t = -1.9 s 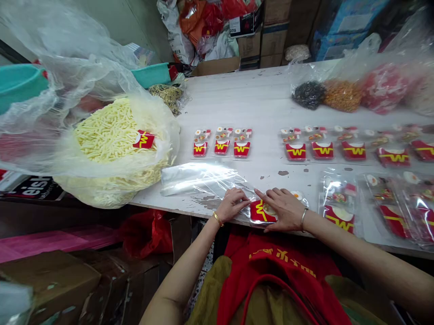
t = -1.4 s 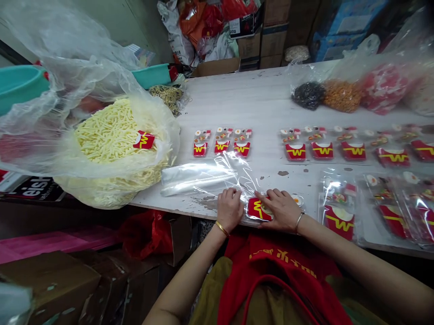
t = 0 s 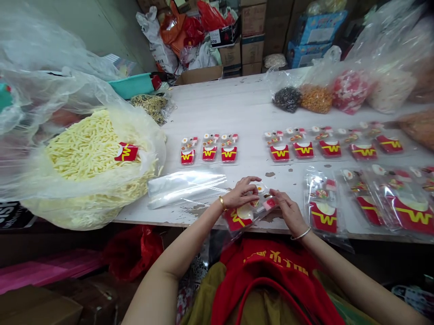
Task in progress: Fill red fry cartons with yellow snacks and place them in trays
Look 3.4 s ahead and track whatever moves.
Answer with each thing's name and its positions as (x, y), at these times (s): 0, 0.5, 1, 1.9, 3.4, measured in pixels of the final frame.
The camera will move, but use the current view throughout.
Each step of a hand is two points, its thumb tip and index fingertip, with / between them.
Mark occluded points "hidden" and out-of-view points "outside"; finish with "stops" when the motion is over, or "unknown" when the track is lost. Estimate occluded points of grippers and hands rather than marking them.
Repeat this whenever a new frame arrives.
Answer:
clear tray with red fry carton: (250, 210) (270, 213) (342, 207) (325, 212) (325, 212)
clear tray with red fry carton: (229, 149) (229, 149) (230, 147) (262, 193) (258, 208)
clear plastic sleeve: (241, 218) (269, 220) (343, 213) (326, 215) (326, 215)
clear plastic sleeve: hidden hidden hidden (201, 199) (212, 196)
left hand: (259, 198)/(258, 199) (269, 168)/(264, 172) (242, 159)/(238, 156) (231, 208)/(230, 210) (239, 221)/(238, 225)
right hand: (277, 194)/(269, 192) (275, 183)/(281, 177) (337, 183)/(341, 172) (264, 211)/(249, 182) (243, 218)/(242, 191)

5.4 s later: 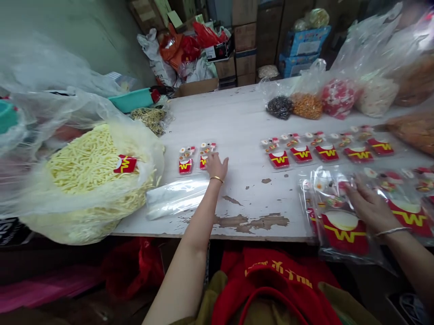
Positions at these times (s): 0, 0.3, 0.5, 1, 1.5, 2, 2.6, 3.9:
clear tray with red fry carton: hidden (341, 221) (331, 218) stops
clear tray with red fry carton: (207, 157) (220, 156) (241, 166) (241, 201) (245, 207) (247, 216) (243, 214) (237, 217)
clear plastic sleeve: hidden (343, 225) (331, 222) stops
clear plastic sleeve: hidden hidden hidden hidden (186, 197) (192, 203) (208, 192) (232, 224)
left hand: (228, 159)/(220, 155) (226, 162)/(226, 161) (245, 179)/(245, 179) (217, 186)/(213, 187) (214, 189)/(212, 190) (225, 206)/(225, 209) (218, 213)/(219, 213) (242, 208)/(243, 210)

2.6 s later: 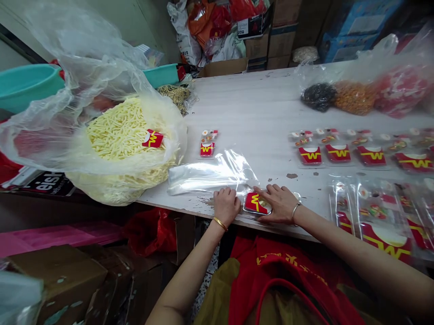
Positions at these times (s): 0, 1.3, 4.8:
clear plastic sleeve: (229, 176) (253, 211) hidden
left hand: (238, 198)/(238, 198) (267, 197)/(267, 199) outside
right hand: (258, 219)/(254, 187) (289, 195)/(282, 192) unknown

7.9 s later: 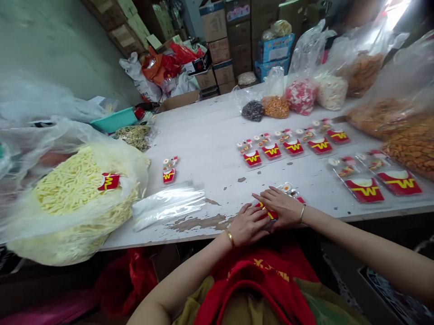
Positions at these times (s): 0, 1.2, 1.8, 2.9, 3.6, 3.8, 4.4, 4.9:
clear tray with red fry carton: (277, 204) (253, 214) (254, 210) (261, 209) (256, 213) (256, 214) (254, 210) (251, 210)
clear plastic sleeve: hidden (180, 207) (188, 200) (190, 202) (191, 201) (194, 199) (199, 198) (206, 192)
left hand: (268, 235)/(273, 220) (223, 206)/(223, 209) (224, 202)/(224, 206) (225, 202)/(224, 205) (225, 203)/(224, 206) (224, 202)/(224, 206) (233, 214)/(234, 197) (224, 211)/(224, 205)
right hand: (271, 229)/(254, 196) (246, 233)/(233, 201) (247, 229)/(235, 200) (241, 219)/(242, 208) (244, 233)/(239, 211) (243, 234)/(233, 204) (236, 230)/(233, 199) (235, 227)/(232, 198)

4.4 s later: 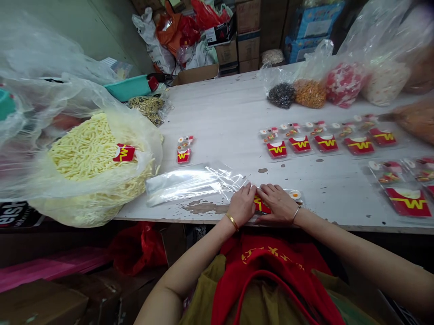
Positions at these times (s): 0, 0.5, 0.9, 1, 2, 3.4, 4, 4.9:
clear tray with red fry carton: (275, 203) (271, 202) (275, 198) (277, 197) (284, 194) (292, 209) (339, 186) (347, 189)
clear tray with red fry carton: (275, 144) (275, 144) (275, 144) (275, 144) (275, 144) (275, 144) (271, 158) (262, 196)
clear plastic sleeve: (217, 182) (225, 178) (231, 180) (232, 180) (244, 186) (289, 215) (339, 190) (348, 192)
left hand: (252, 203)/(256, 187) (243, 199)/(243, 193) (245, 203)/(243, 206) (248, 204)/(246, 208) (270, 199)/(275, 187) (326, 172)/(319, 175) (276, 176)/(272, 176) (211, 182)/(207, 181)
right hand: (257, 221)/(254, 189) (255, 217)/(253, 188) (258, 210)/(257, 184) (259, 208)/(258, 183) (278, 200)/(275, 186) (331, 178)/(331, 179) (315, 213)/(322, 186) (262, 216)/(247, 185)

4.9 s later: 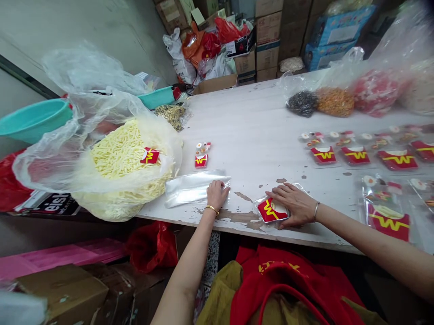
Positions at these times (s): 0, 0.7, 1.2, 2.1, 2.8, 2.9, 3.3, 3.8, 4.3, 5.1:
clear tray with red fry carton: (282, 207) (291, 215) (289, 215) (301, 209) (304, 208) (300, 207) (279, 217) (313, 215) (399, 209) (399, 216)
clear tray with red fry carton: (320, 150) (320, 150) (320, 150) (320, 150) (320, 150) (320, 150) (320, 150) (320, 150) (320, 150) (293, 215)
clear plastic sleeve: (200, 188) (223, 188) (230, 187) (245, 196) (260, 210) (261, 213) (269, 225) (314, 221) (398, 214) (399, 220)
left hand: (229, 188)/(224, 187) (260, 199)/(259, 203) (268, 210)/(272, 198) (286, 218)/(282, 220) (284, 219)/(287, 207) (284, 215)/(285, 208) (305, 201)/(299, 201) (316, 163)/(309, 167) (335, 172)/(338, 163) (258, 201)/(255, 196)
right hand: (282, 228)/(266, 194) (284, 237)/(274, 197) (278, 234)/(273, 197) (286, 217)/(288, 190) (310, 218)/(337, 199) (312, 215)/(331, 199) (305, 214)/(303, 203) (328, 190)/(327, 183) (412, 190)/(424, 181) (302, 237)/(280, 200)

